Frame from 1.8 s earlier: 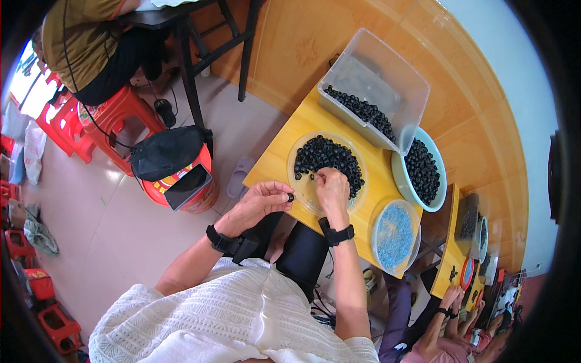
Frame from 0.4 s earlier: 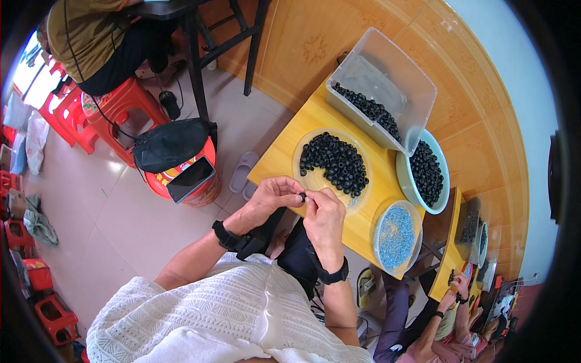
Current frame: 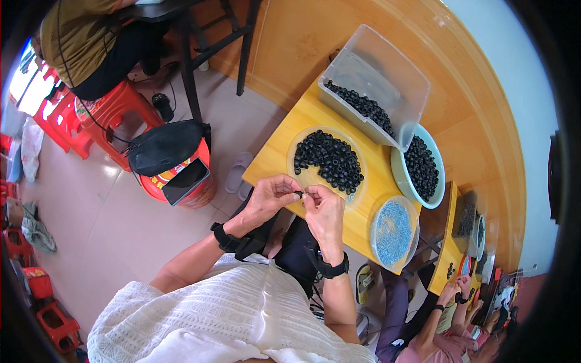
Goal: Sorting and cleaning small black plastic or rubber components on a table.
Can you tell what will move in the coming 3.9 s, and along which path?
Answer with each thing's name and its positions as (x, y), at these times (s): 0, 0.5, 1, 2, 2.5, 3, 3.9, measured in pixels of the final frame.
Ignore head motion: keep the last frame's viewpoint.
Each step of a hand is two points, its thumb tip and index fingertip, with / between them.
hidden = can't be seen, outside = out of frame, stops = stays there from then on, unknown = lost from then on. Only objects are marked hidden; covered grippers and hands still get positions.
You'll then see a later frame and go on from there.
left hand: (298, 198)/(299, 190) (300, 192)/(301, 185) (305, 194)/(306, 185) (297, 194)/(305, 188) (303, 201)/(306, 194) (302, 195)/(303, 190) (299, 198)/(299, 211)
right hand: (310, 196)/(309, 193) (308, 194)/(309, 190) (312, 195)/(315, 191) (313, 195)/(312, 191) (312, 199)/(313, 199) (307, 201)/(309, 196) (302, 207)/(308, 204)

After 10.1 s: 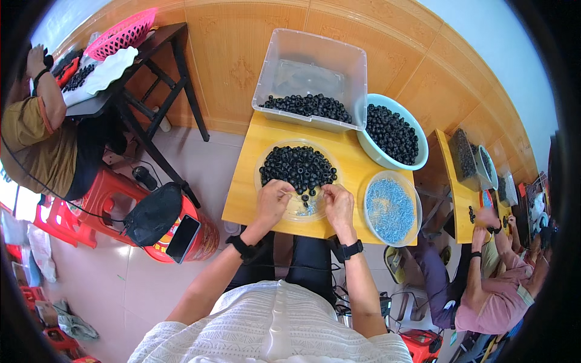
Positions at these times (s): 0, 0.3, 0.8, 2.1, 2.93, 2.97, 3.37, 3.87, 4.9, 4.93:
small black plastic cap: hidden hidden hidden (274, 209) (289, 215) (289, 216) (290, 222) (282, 225) (274, 212) (275, 212)
left hand: (288, 196)/(291, 190) (273, 203)/(273, 197) (273, 209)/(273, 205) (270, 208)/(274, 202) (285, 212)/(289, 209) (286, 212)/(290, 210) (286, 216)/(289, 219) (282, 218)/(284, 220) (271, 215)/(273, 207) (273, 215)/(273, 207)
right hand: (328, 195)/(325, 187) (312, 203)/(313, 199) (305, 200)/(307, 194) (332, 201)/(334, 197) (311, 210)/(313, 207) (308, 211)/(309, 208) (293, 221)/(294, 216) (287, 224)/(287, 216) (300, 214)/(302, 211) (301, 215)/(302, 212)

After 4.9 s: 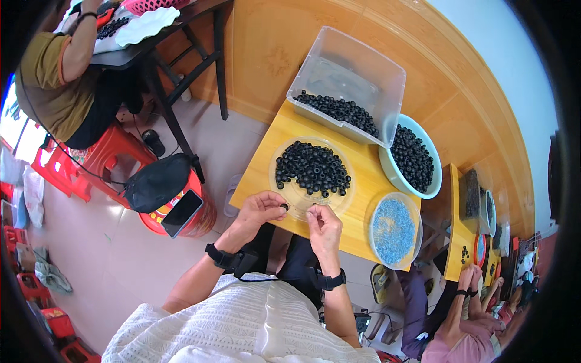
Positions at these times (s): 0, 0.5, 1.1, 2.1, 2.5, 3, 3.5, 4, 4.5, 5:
small black plastic cap: (285, 207) (290, 217) (286, 220) (284, 216) (298, 203) (299, 200) (306, 200) (305, 201) (300, 203) (298, 208)
small black rubber ring: hidden hidden hidden (318, 196) (317, 196) (313, 196) (310, 196) (309, 197) (317, 202) (307, 207)
left hand: (282, 210)/(284, 202) (288, 221)/(290, 211) (286, 225)/(285, 214) (283, 221)/(281, 212) (296, 207)/(300, 200) (298, 204)/(302, 198) (303, 194)/(308, 194) (302, 196)/(306, 195) (294, 201)/(301, 193) (295, 211)/(298, 202)
right hand: (309, 215)/(311, 213) (299, 220)/(300, 216) (297, 228)/(299, 224) (322, 195)/(314, 190) (320, 195)/(316, 191) (318, 196)/(316, 193) (310, 200)/(314, 190) (311, 201)/(311, 192) (319, 206)/(318, 198) (311, 208)/(309, 204)

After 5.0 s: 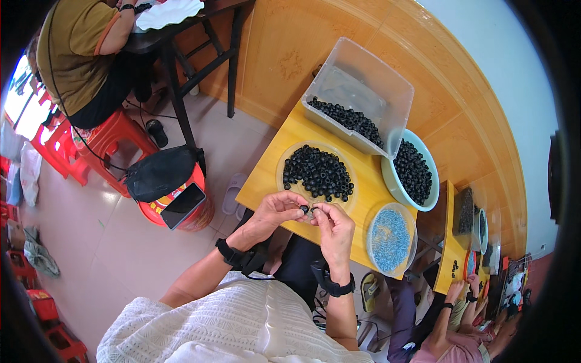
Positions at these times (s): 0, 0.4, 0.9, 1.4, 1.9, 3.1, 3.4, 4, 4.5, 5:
small black plastic cap: (304, 210) (306, 212) (307, 216) (305, 208) (306, 210) (303, 224) (309, 225) hidden hidden hidden
left hand: (301, 212)/(305, 204) (304, 216)/(306, 206) (306, 220)/(307, 211) (305, 213)/(304, 205) (304, 213)/(301, 205) (299, 222)/(301, 232) (304, 223)/(307, 233) (281, 201)/(288, 203) (282, 205)/(287, 206) (297, 209)/(303, 201)
right hand: (318, 210)/(315, 207) (314, 212)/(314, 207) (314, 217)/(314, 215) (311, 213)/(312, 210) (305, 217)/(311, 207) (303, 227)/(309, 225) (308, 229)/(313, 226) (400, 186)/(404, 178) (338, 198)/(339, 192) (317, 212)/(318, 203)

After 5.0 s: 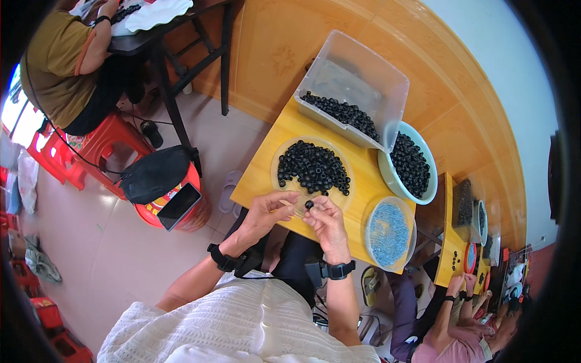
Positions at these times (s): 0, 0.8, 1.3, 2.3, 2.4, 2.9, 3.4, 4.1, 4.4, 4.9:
small black plastic cap: (309, 205) (270, 210) (267, 209) (273, 208) (273, 206) (279, 216) (275, 207) stops
left hand: (292, 207)/(298, 198) (271, 213)/(269, 208) (268, 210)/(267, 205) (271, 210)/(272, 202) (271, 210)/(273, 201) (277, 217)/(280, 212) (271, 208)/(274, 202) stops
right hand: (313, 209)/(314, 199) (289, 192)/(291, 184) (287, 189)/(290, 186) (293, 197)/(295, 190) (291, 199)/(294, 192) (283, 219)/(288, 216) (282, 221)/(282, 212) (294, 182)/(294, 176) (293, 183)/(295, 179) (299, 194)/(302, 189)

